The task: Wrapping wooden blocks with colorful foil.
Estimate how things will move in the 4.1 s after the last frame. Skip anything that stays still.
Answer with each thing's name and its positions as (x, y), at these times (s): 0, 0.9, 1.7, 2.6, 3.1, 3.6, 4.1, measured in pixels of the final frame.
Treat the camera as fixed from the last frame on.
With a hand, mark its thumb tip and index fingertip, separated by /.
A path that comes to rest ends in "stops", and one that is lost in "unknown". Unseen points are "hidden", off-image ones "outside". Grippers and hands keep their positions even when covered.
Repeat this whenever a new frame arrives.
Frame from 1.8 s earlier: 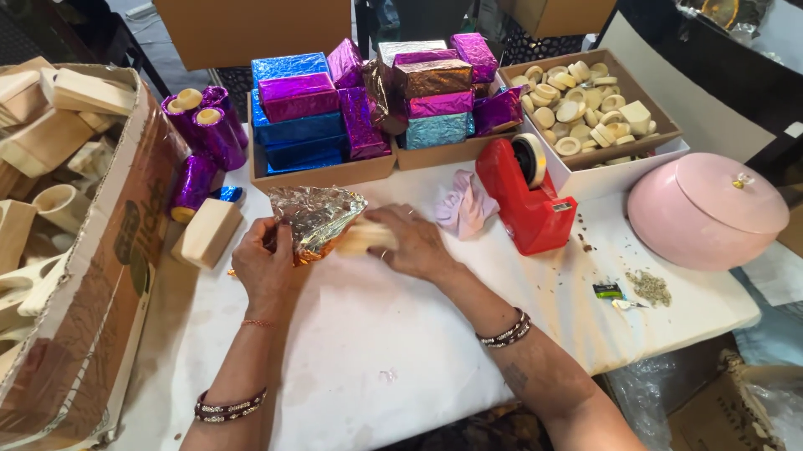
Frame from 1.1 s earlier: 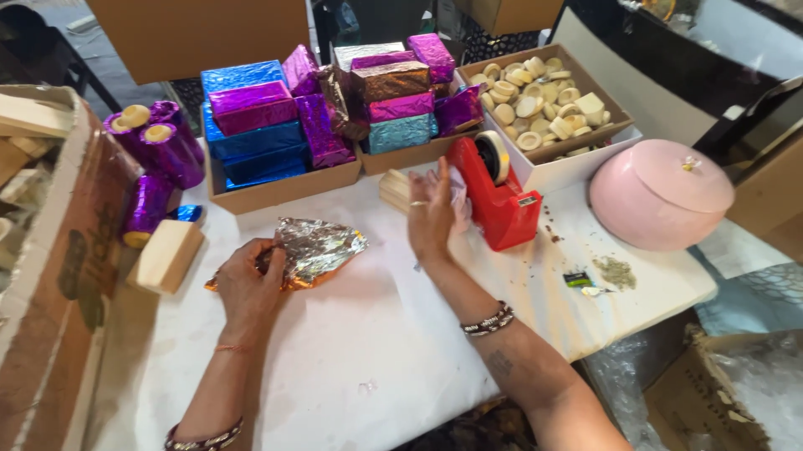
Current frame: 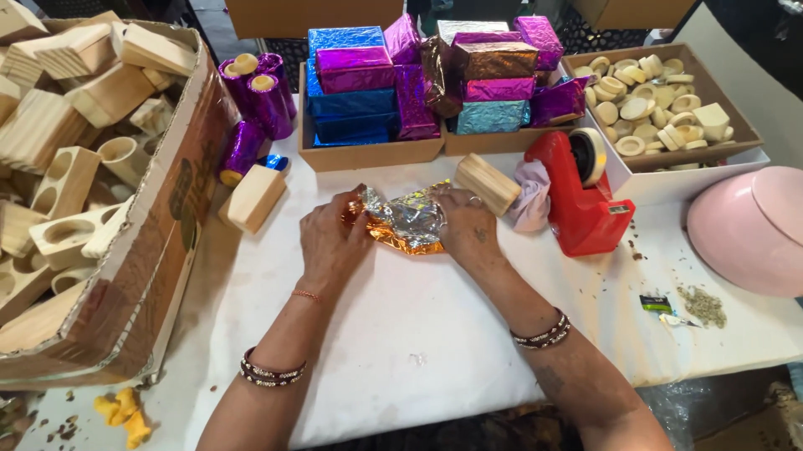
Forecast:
left hand: (365, 217)/(358, 201) (388, 222)/(385, 218) (378, 213)/(374, 212) (360, 213)/(364, 214) (387, 228)/(363, 191) (383, 232)/(383, 218) (381, 228)/(375, 216)
right hand: (442, 217)/(434, 199) (418, 225)/(414, 206) (421, 211)/(424, 201) (443, 196)/(439, 193) (433, 201)/(436, 182) (431, 205)/(435, 184) (398, 244)/(398, 230)

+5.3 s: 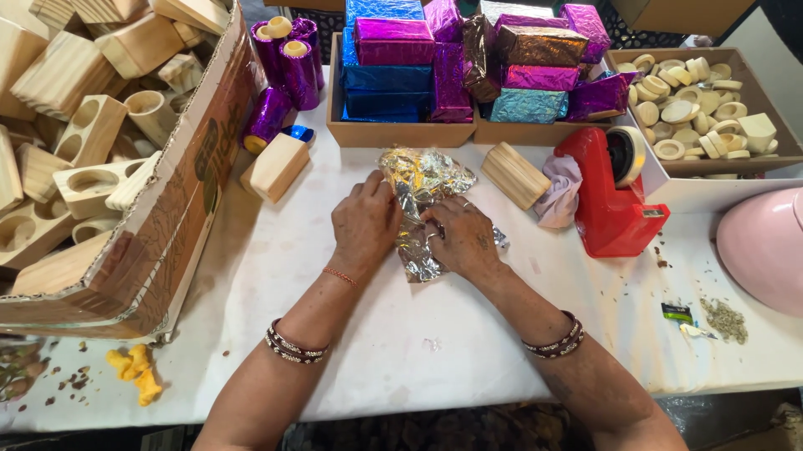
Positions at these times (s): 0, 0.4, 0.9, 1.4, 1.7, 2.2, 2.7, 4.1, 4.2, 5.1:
orange and silver foil sheet: (427, 209) (423, 200) (430, 200) (424, 228) (428, 238) (427, 247) (417, 237) (411, 218) stops
left hand: (397, 203)/(390, 197) (381, 195)/(377, 186) (391, 201)/(370, 165) (375, 176)/(372, 164) (372, 182)/(369, 176) (397, 207)/(396, 181) (373, 181)/(372, 183) (434, 229)/(442, 196) (428, 232)/(428, 196) (412, 228)/(411, 193)
right hand: (430, 228)/(428, 220) (458, 199)/(461, 183) (458, 191)/(456, 190) (439, 207)/(435, 211) (443, 205)/(440, 211) (432, 225)/(431, 220) (437, 213)/(436, 216) (420, 256)/(431, 191) (423, 251)/(431, 194) (431, 227)/(434, 191)

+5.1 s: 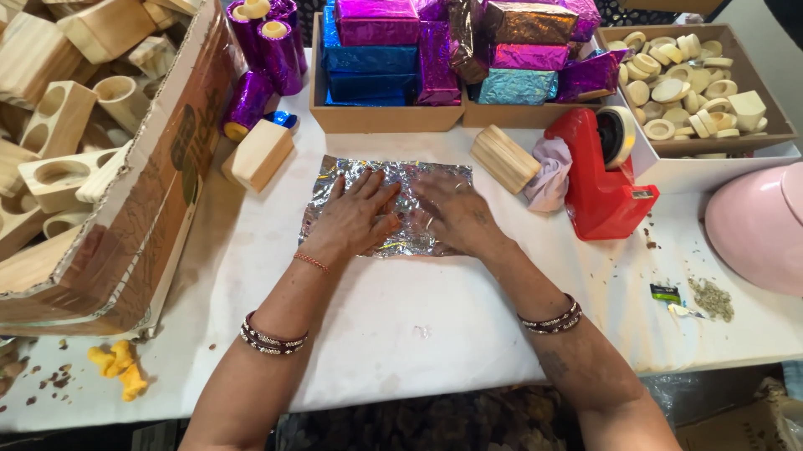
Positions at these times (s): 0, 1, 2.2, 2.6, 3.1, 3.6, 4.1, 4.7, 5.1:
plain wooden block: (506, 158) (472, 144) (413, 202) (417, 215) (420, 205) (420, 197) (420, 197) hidden hidden
orange and silver foil sheet: (394, 208) (408, 218) (419, 210) (419, 210) (415, 197) (422, 183) stops
left hand: (397, 218)/(395, 184) (378, 212)/(363, 199) (400, 222)/(403, 173) (413, 242)/(407, 197) (445, 269)/(427, 243) (418, 214)/(410, 212) (402, 200)/(391, 201) (397, 209)/(393, 203) (395, 202)/(391, 200)
right hand: (417, 217)/(419, 181) (468, 163)/(490, 129) (425, 219)/(414, 184) (425, 205)/(423, 188) (447, 173)/(430, 183) (503, 153)/(448, 169) (456, 193)/(434, 175) (448, 185)/(446, 178) (450, 181)/(451, 176)

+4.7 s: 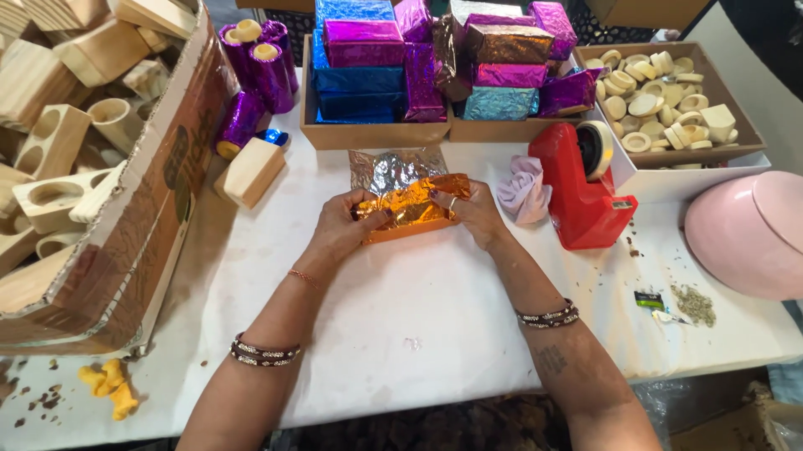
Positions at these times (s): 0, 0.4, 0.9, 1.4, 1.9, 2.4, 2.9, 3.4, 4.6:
left hand: (386, 217)/(382, 211) (384, 210)/(380, 208) (380, 206)/(377, 191) (377, 209)/(377, 195) (375, 209)/(377, 196) (377, 205)/(390, 192) (376, 205)/(390, 203) (373, 201)/(384, 192) (394, 211)/(391, 199)
right hand: (436, 193)/(433, 186) (438, 189)/(438, 184) (438, 192)/(441, 178) (441, 189)/(445, 170) (411, 208)/(407, 197) (419, 207)/(411, 198) (436, 194)/(438, 198) (418, 205)/(413, 197) (436, 189)/(434, 193)

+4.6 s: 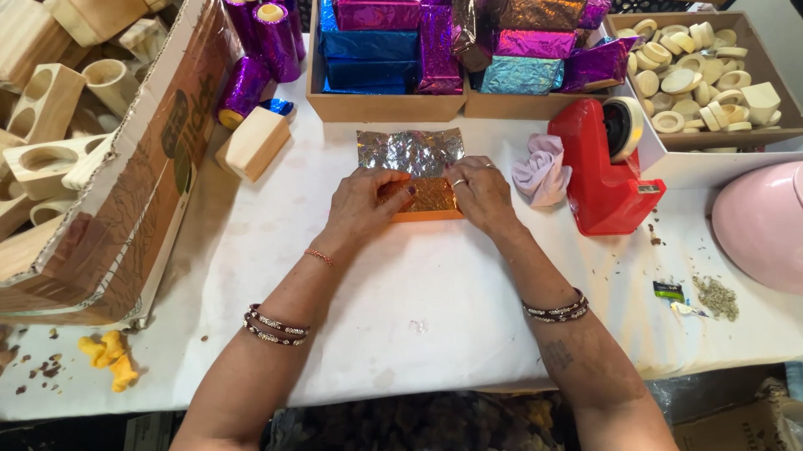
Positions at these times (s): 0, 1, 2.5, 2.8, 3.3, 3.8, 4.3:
left hand: (407, 194)/(404, 181) (405, 151)/(407, 143) (413, 209)/(416, 196) (406, 193)/(412, 182) (401, 189)/(402, 177) (356, 144)/(320, 126) (378, 145)/(379, 145)
right hand: (451, 172)/(449, 177) (426, 192)/(426, 181) (440, 200)/(439, 190) (434, 185)/(438, 177) (424, 194)/(416, 179) stops

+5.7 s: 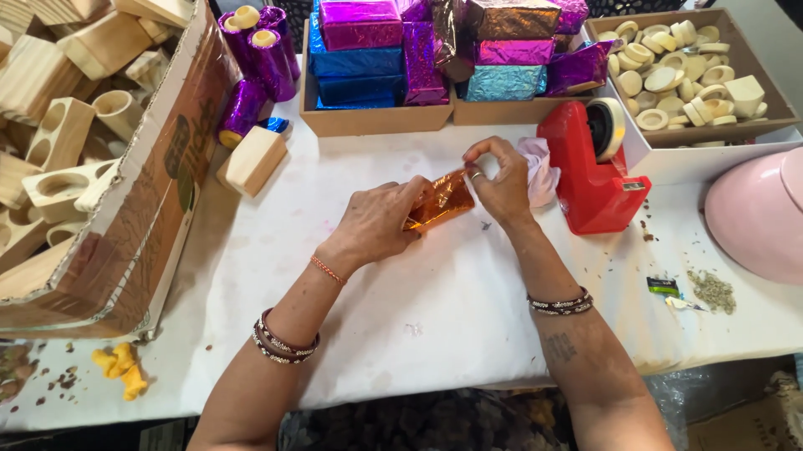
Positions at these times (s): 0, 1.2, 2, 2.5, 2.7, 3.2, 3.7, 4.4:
plain wooden block: (433, 204) (405, 199) (399, 195) (397, 192) (396, 188) (389, 183) (413, 194) (407, 213)
orange and silver foil sheet: (435, 203) (405, 199) (399, 196) (397, 192) (395, 188) (388, 183) (412, 194) (411, 209)
left hand: (421, 233)/(422, 190) (395, 195)/(392, 190) (381, 197)/(382, 189) (374, 189)/(370, 190) (373, 186)/(367, 187) (356, 178)/(356, 174) (397, 209)/(394, 176) (384, 168)/(379, 156)
right hand: (473, 169)/(473, 161) (423, 194)/(417, 184) (424, 192)/(422, 183) (418, 206)/(414, 180) (419, 202)/(415, 180) (420, 195)/(416, 177) (430, 191)/(428, 176) (435, 178)/(436, 173)

